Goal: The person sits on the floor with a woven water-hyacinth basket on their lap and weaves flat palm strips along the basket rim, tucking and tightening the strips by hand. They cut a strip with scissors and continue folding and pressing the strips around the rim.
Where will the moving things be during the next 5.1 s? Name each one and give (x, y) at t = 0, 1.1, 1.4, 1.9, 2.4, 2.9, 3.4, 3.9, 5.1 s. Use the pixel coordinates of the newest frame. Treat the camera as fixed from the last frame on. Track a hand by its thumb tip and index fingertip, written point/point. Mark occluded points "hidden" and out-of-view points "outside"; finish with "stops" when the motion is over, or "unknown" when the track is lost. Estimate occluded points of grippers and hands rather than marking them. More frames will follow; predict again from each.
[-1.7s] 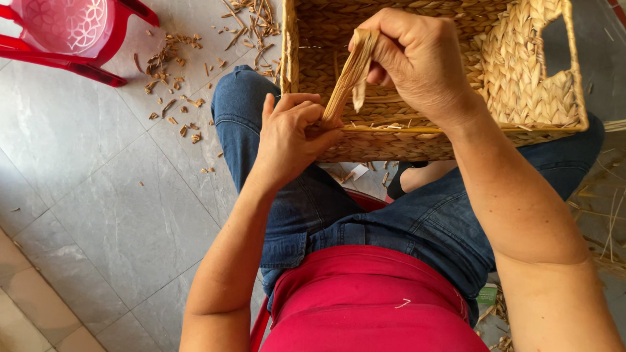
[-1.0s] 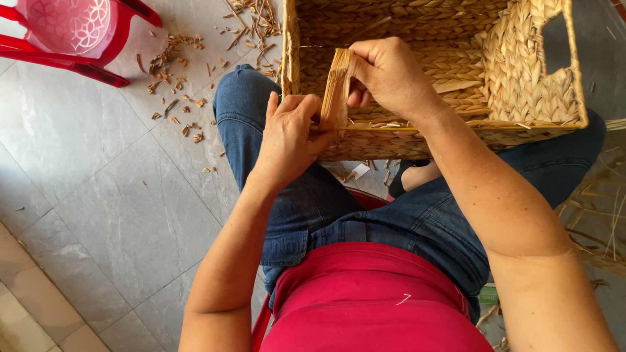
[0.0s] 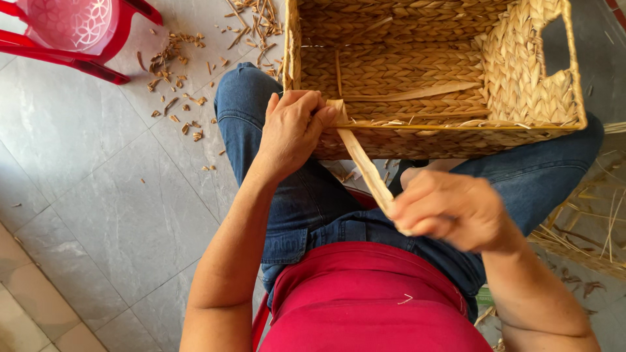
flat palm strip: (368, 170) (406, 161) (337, 56) (349, 79) (341, 83) (343, 105) (358, 170) (392, 166) (363, 71)
left hand: (332, 111)/(320, 115) (329, 131)/(340, 119) (342, 131)/(334, 119) (340, 125)/(331, 121) (337, 128)/(326, 118) (338, 121)/(332, 122) (341, 116)/(329, 118) (341, 115)/(335, 114) (355, 124)/(346, 115)
right hand: (409, 222)/(406, 219) (361, 126)/(355, 121) (339, 11)/(346, 6) (357, 44)/(346, 46) (348, 52)/(334, 60) (367, 93)/(371, 75) (377, 207)/(375, 201) (385, 166)/(375, 164) (378, 24)/(373, 20)

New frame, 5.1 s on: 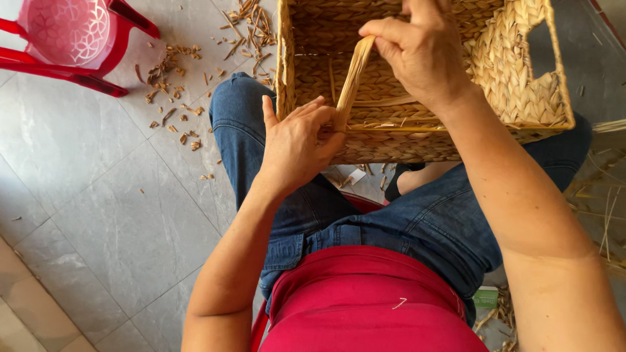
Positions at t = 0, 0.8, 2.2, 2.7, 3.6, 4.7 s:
flat palm strip: (353, 78) (351, 98) (371, 165) (408, 166) (355, 70) (347, 100)
left hand: (347, 130)/(338, 122) (347, 132)/(333, 131) (341, 114)/(330, 123) (335, 131)/(340, 127) (349, 132)/(344, 126) (345, 137)/(336, 119)
right hand: (366, 33)/(361, 29) (356, 73)/(350, 72) (401, 167)/(384, 157) (408, 179)/(395, 167) (365, 55)/(351, 39) (352, 87)/(342, 88)

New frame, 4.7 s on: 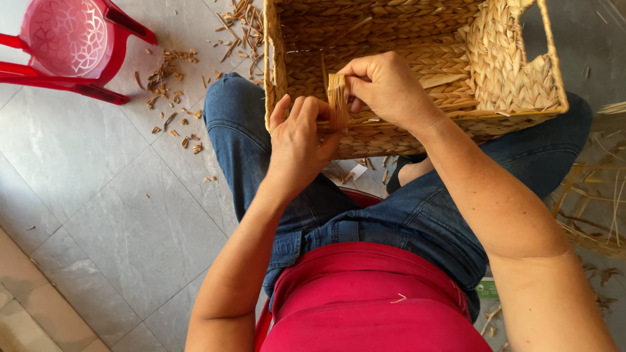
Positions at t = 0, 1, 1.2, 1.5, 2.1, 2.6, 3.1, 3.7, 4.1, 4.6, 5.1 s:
flat palm strip: (337, 96) (359, 161) (370, 170) (386, 160) (349, 56) (357, 91) (356, 102) (357, 106) (357, 99) (371, 150) (384, 146)
left hand: (337, 133)/(326, 115) (343, 117)/(335, 116) (335, 127)/(339, 118) (329, 129)/(350, 118) (349, 115)/(339, 121) (351, 126)/(350, 121) (355, 125)/(340, 126) (347, 120)/(346, 119) (350, 113)/(346, 117) (354, 112)/(345, 118) (355, 131)/(358, 116)
right hand: (341, 82)/(332, 84) (374, 174)/(366, 158) (362, 164)/(353, 156) (389, 167)/(381, 165) (350, 58)/(346, 29) (371, 70)/(360, 65) (361, 90)/(354, 85) (360, 104)/(354, 98) (365, 132)/(366, 121) (387, 155)/(375, 146) (393, 163)/(384, 158)

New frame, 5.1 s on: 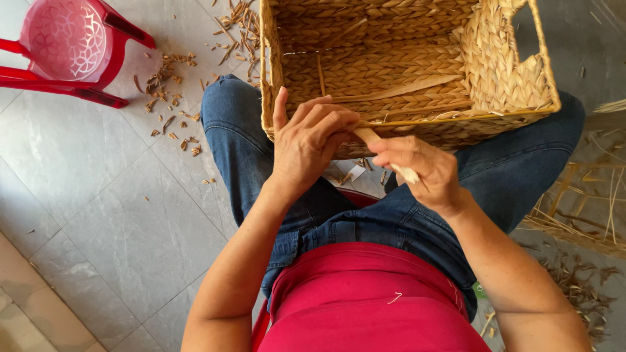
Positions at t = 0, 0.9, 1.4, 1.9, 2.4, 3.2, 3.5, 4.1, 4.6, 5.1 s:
flat palm strip: (379, 147) (358, 80) (367, 99) (367, 114) (362, 113) (359, 117) (361, 117) (360, 112) (362, 109) (363, 115)
left hand: (351, 132)/(354, 117) (364, 122)/(364, 118) (365, 129)/(352, 122) (373, 131)/(354, 120) (368, 128)/(350, 117) (366, 130)/(348, 120) (367, 128)/(348, 118) (358, 121)/(344, 123) (358, 114)/(348, 118) (363, 112)/(347, 117)
right hand: (389, 163)/(380, 159) (362, 55)/(345, 43) (382, 90)/(373, 86) (373, 105)/(367, 101) (372, 109)/(365, 105) (373, 116)/(368, 113) (372, 118)/(369, 118) (386, 118)/(385, 95) (380, 129)/(380, 127) (377, 136)/(375, 133)

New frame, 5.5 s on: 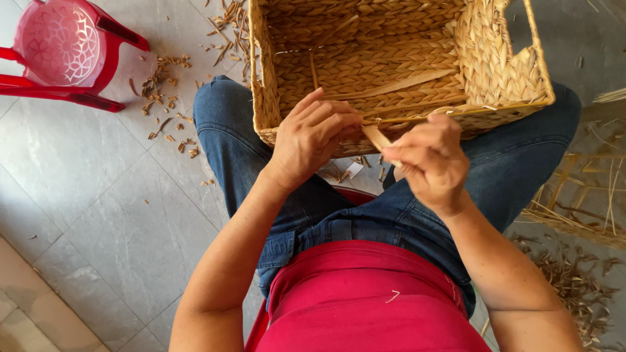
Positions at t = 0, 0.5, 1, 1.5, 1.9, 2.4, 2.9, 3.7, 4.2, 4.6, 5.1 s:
flat palm strip: (378, 139) (361, 95) (360, 108) (356, 111) (357, 116) (364, 118) (380, 136) (370, 109) (368, 118) (367, 120) (375, 118)
left hand: (354, 134)/(359, 119) (360, 123)/(357, 119) (361, 125)/(353, 118) (362, 128)/(344, 113) (358, 122)/(349, 117) (365, 112)/(353, 120) (373, 141)/(372, 120) (376, 123)/(367, 116) (373, 132)/(359, 122) (370, 130)/(358, 125) (371, 119)/(365, 114)
right hand: (387, 153)/(389, 152) (356, 64)/(360, 62) (363, 96)/(359, 89) (362, 99)/(357, 94) (363, 114)/(358, 111) (373, 134)/(374, 127) (387, 133)/(394, 136) (376, 107)/(373, 100) (380, 113)/(375, 106) (379, 121)/(376, 115) (384, 123)/(384, 116)

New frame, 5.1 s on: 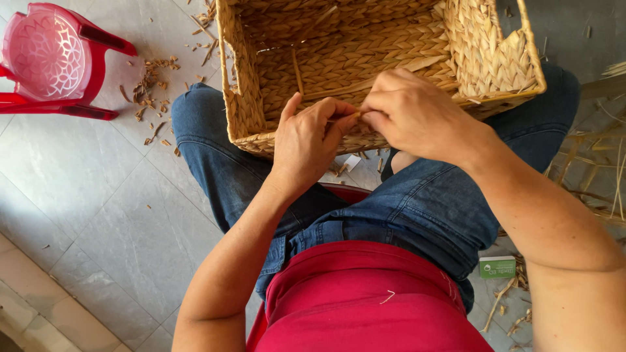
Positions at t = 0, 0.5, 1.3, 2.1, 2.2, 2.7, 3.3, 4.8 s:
woven water-hyacinth basket: (376, 57) (376, 55) (375, 55) (368, 49) (373, 42) (379, 43) (375, 39) (373, 32)
long flat palm strip: (419, 65) (419, 65) (419, 65) (419, 65) (419, 65) (419, 65) (419, 65) (495, 144)
left hand: (353, 118)/(347, 112) (356, 114)/(351, 114) (357, 122)/(356, 119) (331, 139)/(311, 135) (336, 141)/(326, 126) (349, 129)/(347, 124) (352, 132)/(349, 128) (444, 156)/(442, 140)
right hand: (369, 120)/(369, 113) (374, 129)/(372, 127) (368, 128)/(369, 105) (363, 113)/(366, 111) (362, 113)/(365, 110) (362, 117)/(369, 110) (454, 107)/(450, 100) (544, 152)/(521, 145)

